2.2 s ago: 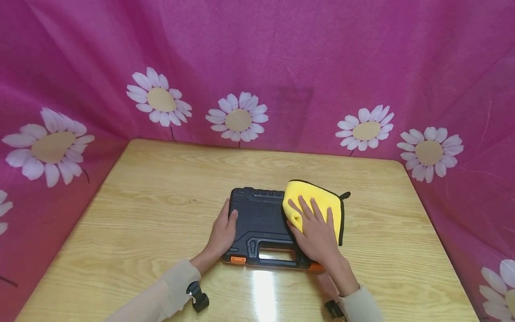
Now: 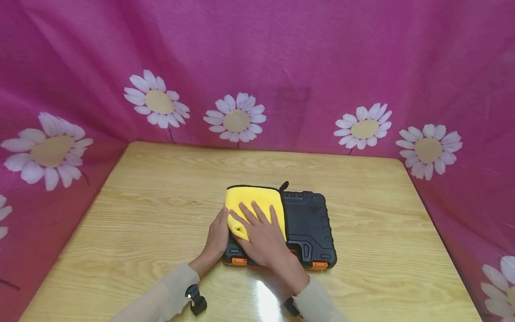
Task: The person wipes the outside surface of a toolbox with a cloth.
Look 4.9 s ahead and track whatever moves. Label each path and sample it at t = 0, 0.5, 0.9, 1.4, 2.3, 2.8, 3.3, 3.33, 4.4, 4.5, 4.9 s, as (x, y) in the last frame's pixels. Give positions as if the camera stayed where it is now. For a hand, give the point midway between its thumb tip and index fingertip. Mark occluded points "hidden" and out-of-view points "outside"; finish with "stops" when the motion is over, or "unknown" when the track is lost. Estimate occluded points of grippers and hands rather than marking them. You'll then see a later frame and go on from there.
yellow cloth with black trim: (255, 213) (290, 216) (296, 223) (304, 233) (266, 241) (292, 241) (317, 242) (318, 242) (267, 252) (264, 254) (259, 259)
right hand: (237, 221) (270, 221) unknown

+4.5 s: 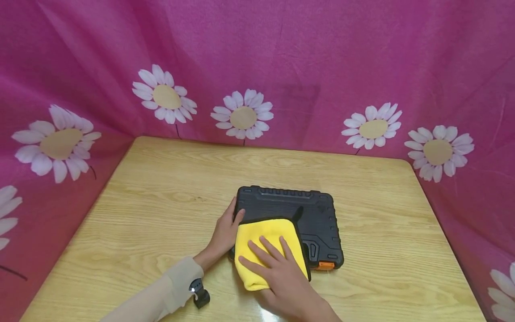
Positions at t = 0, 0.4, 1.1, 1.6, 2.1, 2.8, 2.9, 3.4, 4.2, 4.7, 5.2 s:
yellow cloth with black trim: (270, 252) (264, 257) (268, 256) (280, 258) (294, 261) (310, 265) (312, 265) (318, 266) (334, 267) (339, 267) (342, 267)
right hand: (251, 265) (245, 268) (251, 268) (262, 271) (277, 273) (295, 276) (296, 276) (305, 278) (326, 279) (331, 278) (334, 279)

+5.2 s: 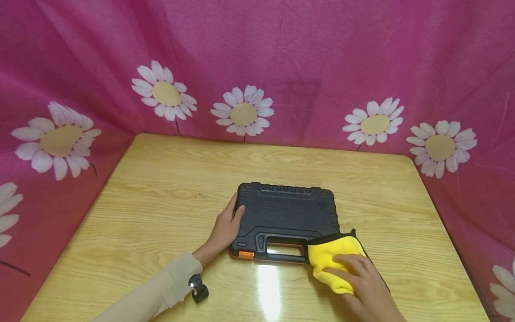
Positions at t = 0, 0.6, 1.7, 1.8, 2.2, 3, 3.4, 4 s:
yellow cloth with black trim: (343, 264) (348, 265) (375, 253) (379, 251) (393, 243) (395, 244) (390, 250) hidden
right hand: (335, 275) (342, 276) (377, 241) (382, 239) (401, 229) (393, 232) (383, 243) unknown

